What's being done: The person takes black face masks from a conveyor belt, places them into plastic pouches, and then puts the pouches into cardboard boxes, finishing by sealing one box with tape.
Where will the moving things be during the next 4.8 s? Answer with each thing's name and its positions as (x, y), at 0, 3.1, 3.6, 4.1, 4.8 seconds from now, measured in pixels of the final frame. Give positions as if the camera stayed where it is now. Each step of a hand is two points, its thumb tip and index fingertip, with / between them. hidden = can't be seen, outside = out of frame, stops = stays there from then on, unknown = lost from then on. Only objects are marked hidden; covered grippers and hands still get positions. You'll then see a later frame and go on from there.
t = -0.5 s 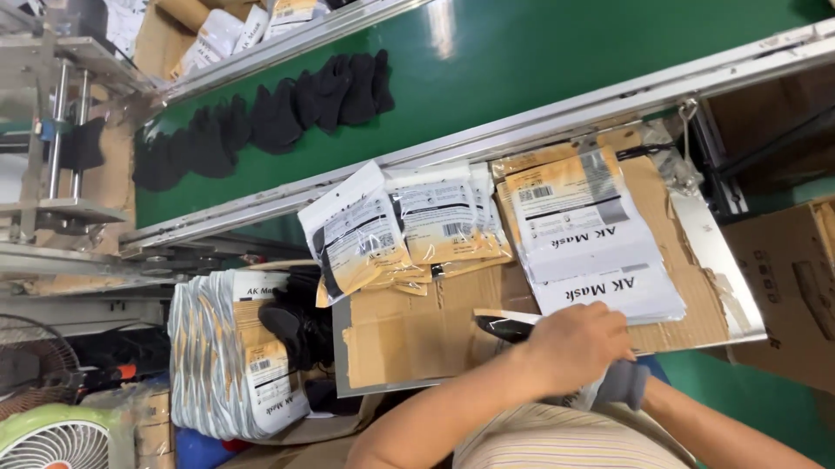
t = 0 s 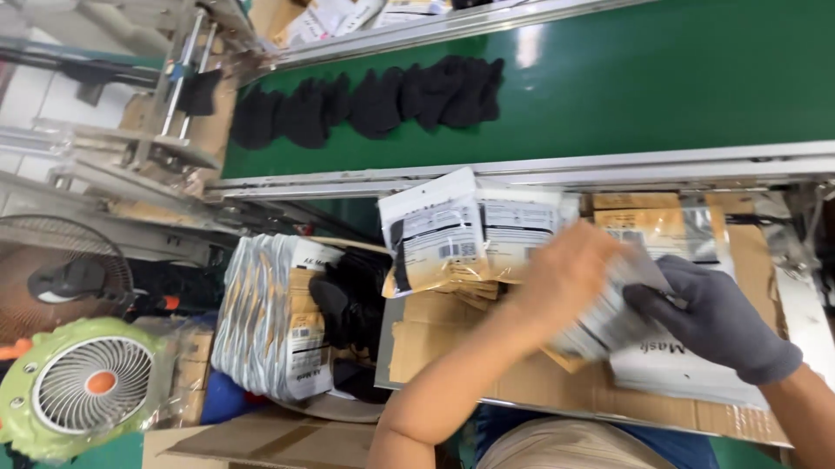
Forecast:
AK Mask plastic pouch: (603, 306) (513, 238) stops
few black masks: hidden (325, 310) (283, 257) (480, 77) hidden
bunch of black masks: (391, 99) (391, 99) (391, 99) (597, 97) (575, 101)
left hand: (607, 253)/(612, 247) (335, 308)/(328, 313) (292, 268)/(274, 255) (509, 115)/(490, 74) (598, 135)/(590, 79)

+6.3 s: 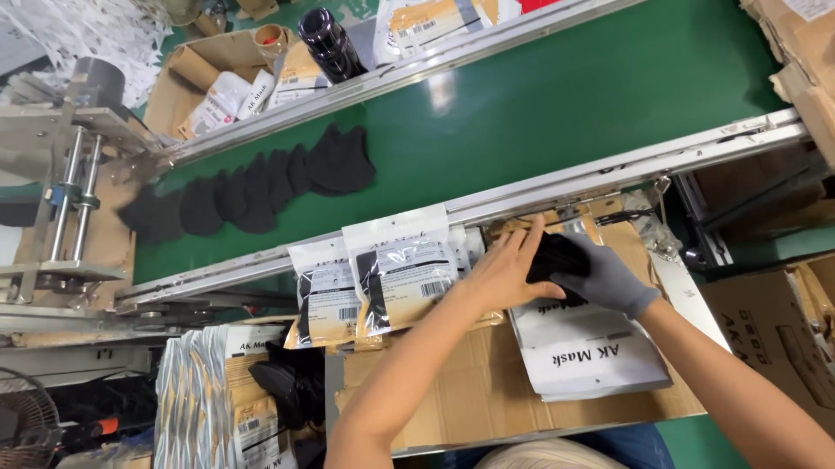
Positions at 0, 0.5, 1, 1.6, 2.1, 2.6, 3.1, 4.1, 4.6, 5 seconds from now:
bunch of black masks: (558, 264) (559, 279) (579, 265) (648, 292) (689, 301) hidden hidden hidden hidden hidden
AK Mask plastic pouch: (581, 332) (581, 332) (563, 306) (557, 298) (603, 297) (581, 450) (558, 412) (343, 311) stops
bunch of black masks: (267, 182) (267, 182) (267, 182) (267, 182) (267, 182) (267, 182) (267, 182) (267, 182) (328, 170) (396, 152)
left hand: (558, 295)/(532, 209) (547, 309)/(536, 211) (548, 324)/(550, 320) (584, 329)/(583, 326) (641, 339)/(635, 332) (637, 399)/(625, 375) (561, 382)/(554, 368) (295, 256)/(275, 239) (254, 220)/(247, 200) (357, 210)/(354, 170)
right hand: (556, 284)/(558, 235) (548, 305)/(545, 232) (585, 287)/(569, 242) (653, 316)/(644, 274) (646, 383)/(643, 341) unknown

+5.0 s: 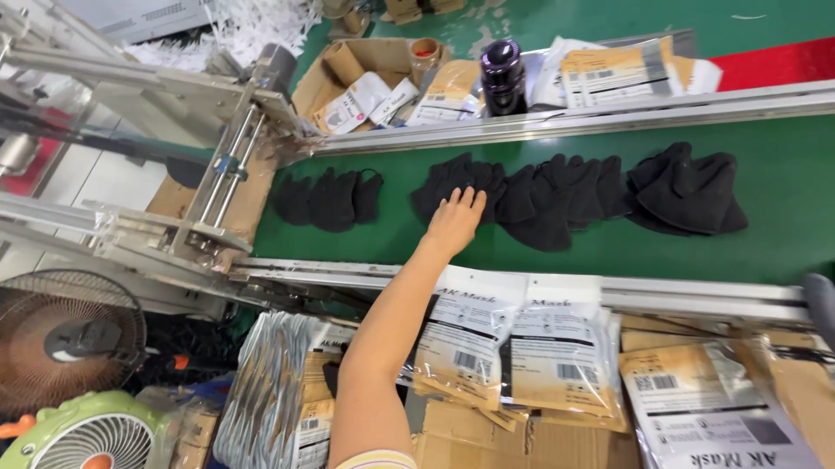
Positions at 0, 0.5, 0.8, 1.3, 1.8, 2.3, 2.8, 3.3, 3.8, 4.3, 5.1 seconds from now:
bunch of black masks: (568, 198) (618, 207) (672, 206) (718, 245) (768, 440) (761, 430) (776, 415) (800, 430) outside outside hidden
AK Mask plastic pouch: (705, 404) (705, 404) (705, 404) (705, 404) (705, 404) (705, 404) (705, 404) (685, 399) (707, 403) (697, 468) outside
left hand: (471, 230)/(481, 191) (498, 224)/(510, 194) (596, 234)/(592, 177) (623, 243)/(646, 178) (703, 439)/(675, 306) (662, 413)/(679, 324) (676, 407)/(717, 329) (687, 462)/(687, 455) (776, 468)/(767, 454) outside outside

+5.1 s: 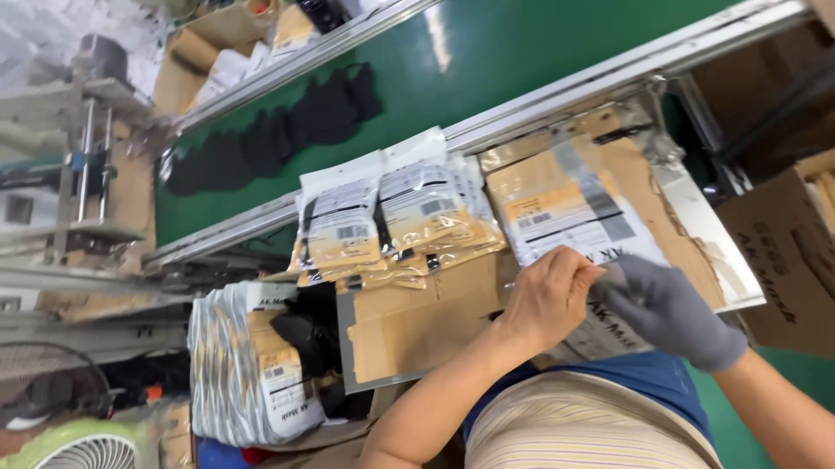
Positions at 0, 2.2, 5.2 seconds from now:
stack of filled mask pouches: (391, 219) (708, 104) hidden
bunch of black masks: (277, 133) hidden (447, 69)
left hand: (594, 270)/(576, 273) (604, 161)/(610, 122) (316, 122)/(306, 98)
right hand: (601, 310)/(596, 302) (807, 203)/(776, 157) outside/(682, 8)

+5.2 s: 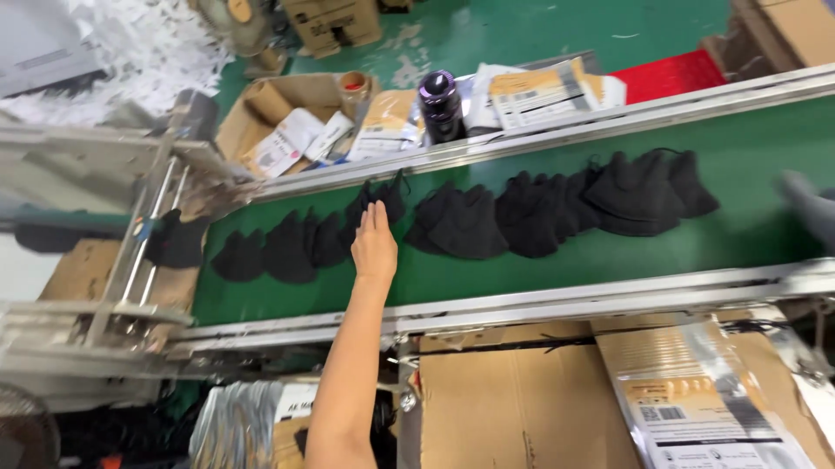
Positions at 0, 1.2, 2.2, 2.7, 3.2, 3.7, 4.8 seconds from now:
bunch of black masks: (535, 208) (513, 227) (722, 380) (702, 385) (784, 357) (727, 401) (756, 448)
AK Mask plastic pouch: (691, 417) (691, 417) (691, 417) (691, 417) (691, 417) (665, 417) (663, 424)
left hand: (390, 231)/(386, 206) (465, 241)/(468, 208) (715, 442)/(699, 313) (688, 430)/(686, 328) (713, 436)/(703, 384) outside/(708, 468) outside
right hand: (761, 178)/(781, 210) (557, 237)/(566, 209) (708, 417)/(749, 320) (703, 421)/(707, 341) (772, 390)/(779, 340) (726, 434)/(712, 378) outside

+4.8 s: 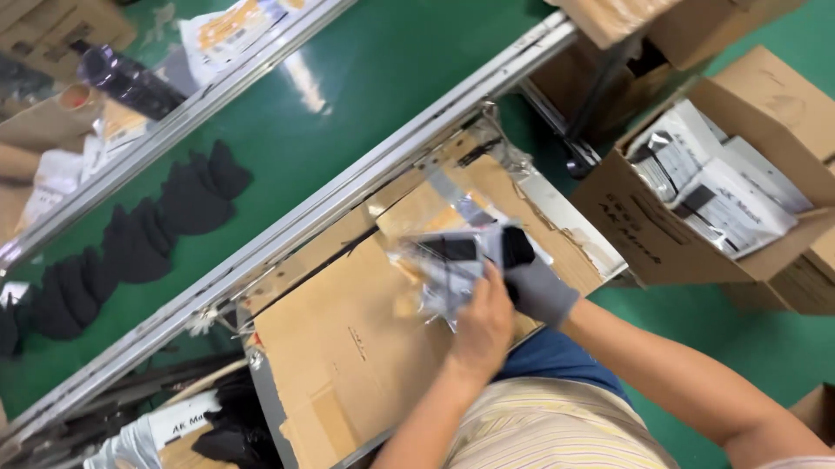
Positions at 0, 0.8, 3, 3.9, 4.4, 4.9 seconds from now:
AK Mask plastic pouch: (444, 267) (472, 316) (318, 316) stops
bunch of black masks: (137, 244) (137, 244) (265, 188) (269, 164) (336, 153) (454, 215)
left hand: (500, 295)/(490, 261) (462, 281)/(455, 266) (121, 282)/(107, 267) (249, 201)/(222, 171) (273, 190)/(242, 157) (453, 261)/(381, 175)
right hand: (496, 299)/(488, 280) (486, 283)/(473, 259) unknown

